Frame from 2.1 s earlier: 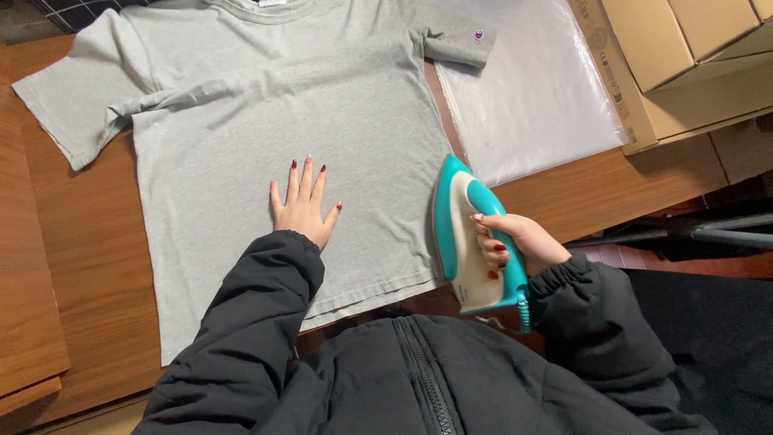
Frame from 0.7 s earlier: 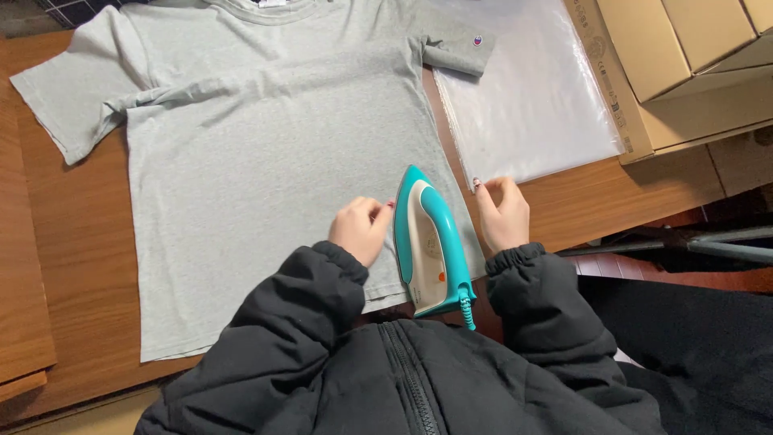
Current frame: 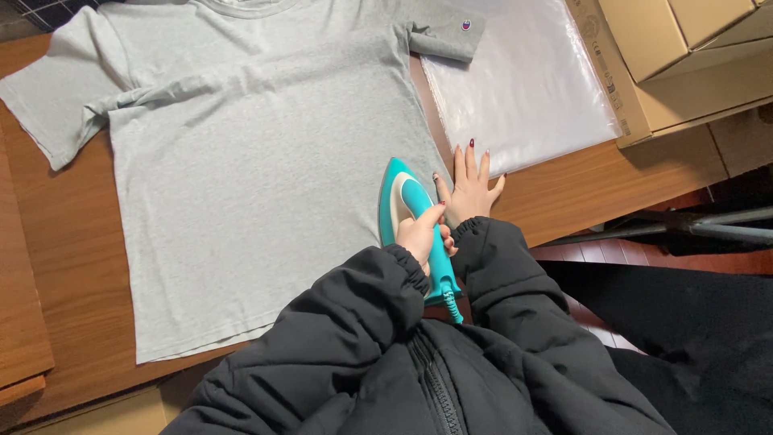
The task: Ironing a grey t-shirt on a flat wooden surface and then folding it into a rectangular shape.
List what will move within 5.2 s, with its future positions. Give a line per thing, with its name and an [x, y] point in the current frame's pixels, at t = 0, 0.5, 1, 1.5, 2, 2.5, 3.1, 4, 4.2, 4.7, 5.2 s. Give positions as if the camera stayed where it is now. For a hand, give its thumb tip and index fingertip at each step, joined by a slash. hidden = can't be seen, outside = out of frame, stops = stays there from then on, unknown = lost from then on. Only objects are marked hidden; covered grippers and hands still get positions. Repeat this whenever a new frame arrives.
teal and white iron: [414, 232] [301, 243] [376, 240] [226, 268] [288, 262] [151, 301] [210, 290] [212, 283] [162, 305] [187, 264] [169, 228]
left hand: [446, 205]/[445, 222] [310, 211]/[306, 232] [407, 223]/[402, 236] [220, 238]/[222, 259] [303, 238]/[302, 255] [138, 270]/[143, 291] [210, 262]/[213, 280] [216, 252]/[218, 270] [154, 275]/[158, 294] [198, 232]/[201, 249] [155, 188]/[157, 206]
right hand: [437, 177]/[458, 148] [438, 177]/[460, 149] [436, 177]/[457, 149] [439, 178]/[459, 150] [317, 194]/[328, 159] [317, 194]/[327, 157] [318, 193]/[329, 156] [319, 193]/[329, 155] [320, 193]/[329, 156] [280, 193]/[286, 156] [261, 195]/[266, 156]

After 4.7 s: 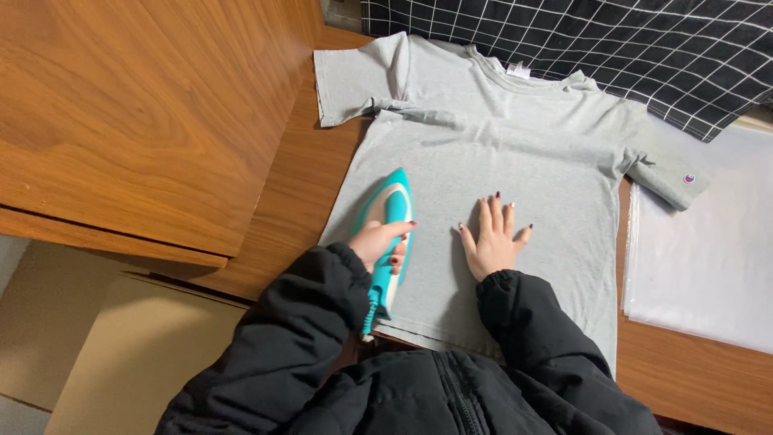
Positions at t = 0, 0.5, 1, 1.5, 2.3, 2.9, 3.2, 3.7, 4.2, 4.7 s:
teal and white iron: [386, 243] [382, 208] [376, 223] [329, 248] [332, 272] [423, 265] [425, 267] [426, 266] [540, 295] [519, 293]
left hand: [415, 225]/[405, 238] [397, 175]/[388, 189] [399, 201]/[390, 214] [340, 217]/[331, 234] [347, 248]/[337, 264] [435, 238]/[426, 254] [426, 227]/[416, 252] [390, 237]/[380, 207] [391, 237]/[380, 206] [482, 258]/[477, 223]
right hand: [462, 226]/[484, 201] [452, 220]/[472, 193] [453, 219]/[473, 192] [453, 221]/[473, 193] [453, 221]/[472, 195] [479, 211]/[479, 203] [445, 236]/[445, 266] [416, 244]/[419, 258] [552, 276]/[566, 292] [528, 280]/[536, 292]

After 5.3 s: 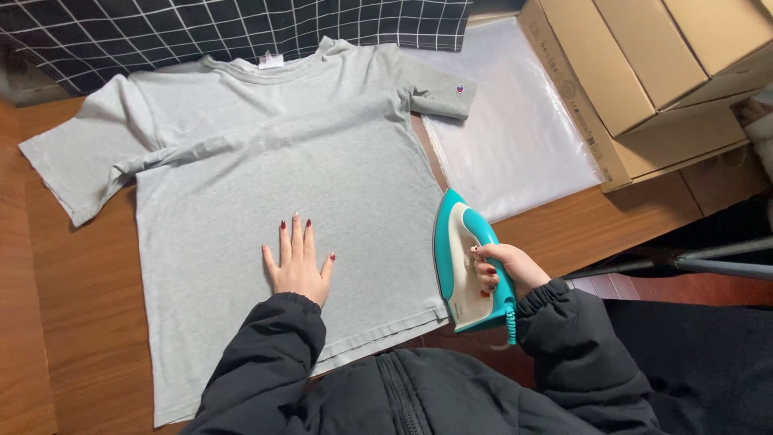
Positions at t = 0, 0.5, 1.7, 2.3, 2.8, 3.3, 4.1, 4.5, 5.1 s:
teal and white iron: [471, 263] [545, 220] [581, 238] [576, 222] stops
grey t-shirt: [290, 208] [290, 208] [290, 208] [290, 208] [300, 211] [305, 216] [312, 236] [316, 269] [321, 254]
left hand: [331, 256]/[309, 227] [375, 244]/[353, 216] [373, 248]/[353, 218] [221, 242]/[202, 237] [170, 279]/[141, 287] [166, 290]/[156, 295] [173, 277]/[164, 282] [179, 303]/[145, 306] [180, 166]/[157, 159]
right hand: [472, 252]/[477, 258] [545, 248]/[551, 256] [515, 260]/[525, 265] [458, 247]/[449, 239] [425, 184]/[440, 178] [432, 194]/[442, 194] [430, 207]/[440, 209] [457, 224]/[464, 222] [393, 130]/[394, 109]

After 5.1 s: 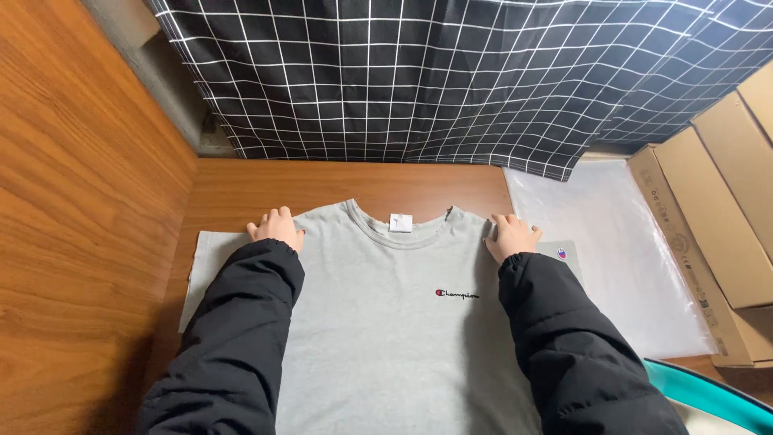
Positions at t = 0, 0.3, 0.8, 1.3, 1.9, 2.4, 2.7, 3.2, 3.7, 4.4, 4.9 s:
grey t-shirt: [399, 344] [399, 337] [399, 332] [400, 327] [419, 234] [384, 263] [386, 271] [397, 304] [386, 317] [387, 329] [385, 326]
left hand: [301, 230]/[285, 219] [301, 224]/[287, 220] [292, 232]/[291, 226] [273, 231]/[277, 231] [171, 63]/[194, 48] [221, 322]/[241, 322] [266, 357]/[273, 348] [244, 414]/[256, 407] outside [337, 296]/[323, 268] [333, 295]/[316, 265]
right hand: [489, 239]/[494, 220] [489, 235]/[492, 225] [495, 245]/[495, 233] [510, 239]/[507, 233] [631, 47]/[628, 49] [552, 299]/[545, 290] [526, 336]/[516, 323] [562, 374]/[558, 370] [549, 410]/[541, 401] [509, 276]/[519, 253] [533, 277]/[540, 278]

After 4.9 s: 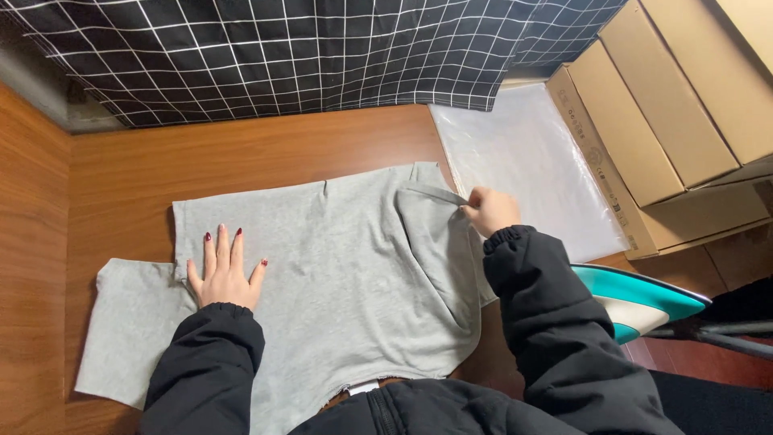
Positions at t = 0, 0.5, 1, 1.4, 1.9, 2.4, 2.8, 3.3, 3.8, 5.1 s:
grey t-shirt: [332, 284] [336, 284] [347, 289] [347, 289] [334, 292] [328, 293] [333, 290] [340, 296] [341, 284] [340, 285]
left hand: [264, 262]/[240, 235] [264, 265]/[240, 236] [212, 285]/[194, 267] [176, 317]/[150, 299] [118, 317]/[102, 313] [129, 318]/[90, 310] [126, 309]/[97, 299] [218, 289]/[187, 268] [210, 214]/[196, 200] [150, 244]/[141, 249]
right hand: [466, 208]/[472, 208] [584, 241]/[583, 240] [513, 228]/[531, 216] [348, 272]/[354, 234] [346, 273]/[352, 233] [346, 272]/[352, 231] [346, 274]/[354, 232] [358, 265]/[364, 231] [421, 182]/[425, 165] [490, 177]/[494, 175]

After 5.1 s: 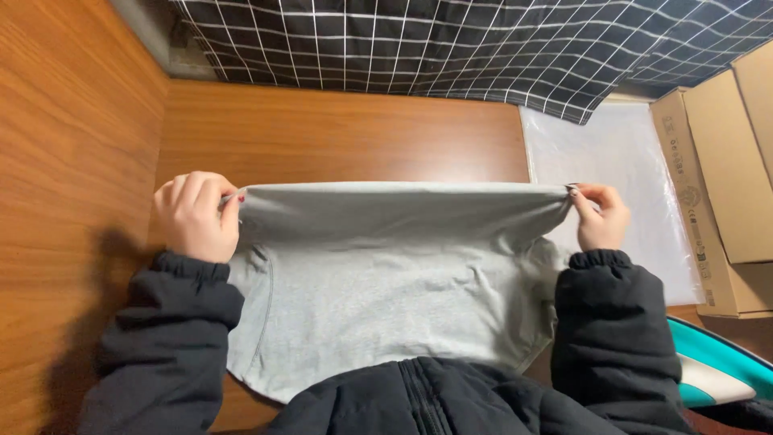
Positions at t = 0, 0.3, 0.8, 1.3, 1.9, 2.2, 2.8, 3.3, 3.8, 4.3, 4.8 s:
grey t-shirt: [399, 272] [397, 299] [396, 303] [400, 300] [400, 301] [403, 297] [403, 280] [399, 284] stops
left hand: [236, 197]/[229, 201] [249, 320]/[244, 326] [264, 260]/[246, 266] [263, 262]/[255, 264] [245, 245]/[236, 261] [245, 239]/[223, 260] [214, 241]/[198, 272] [258, 309]/[243, 330] [271, 233]/[263, 228] [271, 236]/[244, 262] [265, 237]/[250, 256]
right hand: [574, 193]/[579, 192] [558, 297]/[558, 299] [530, 244]/[548, 244] [519, 234]/[526, 237] [542, 222]/[547, 235] [548, 219]/[555, 232] [584, 220]/[582, 223] [538, 276]/[548, 287] [540, 222]/[546, 220] [520, 227]/[533, 238] [520, 234]/[530, 243]

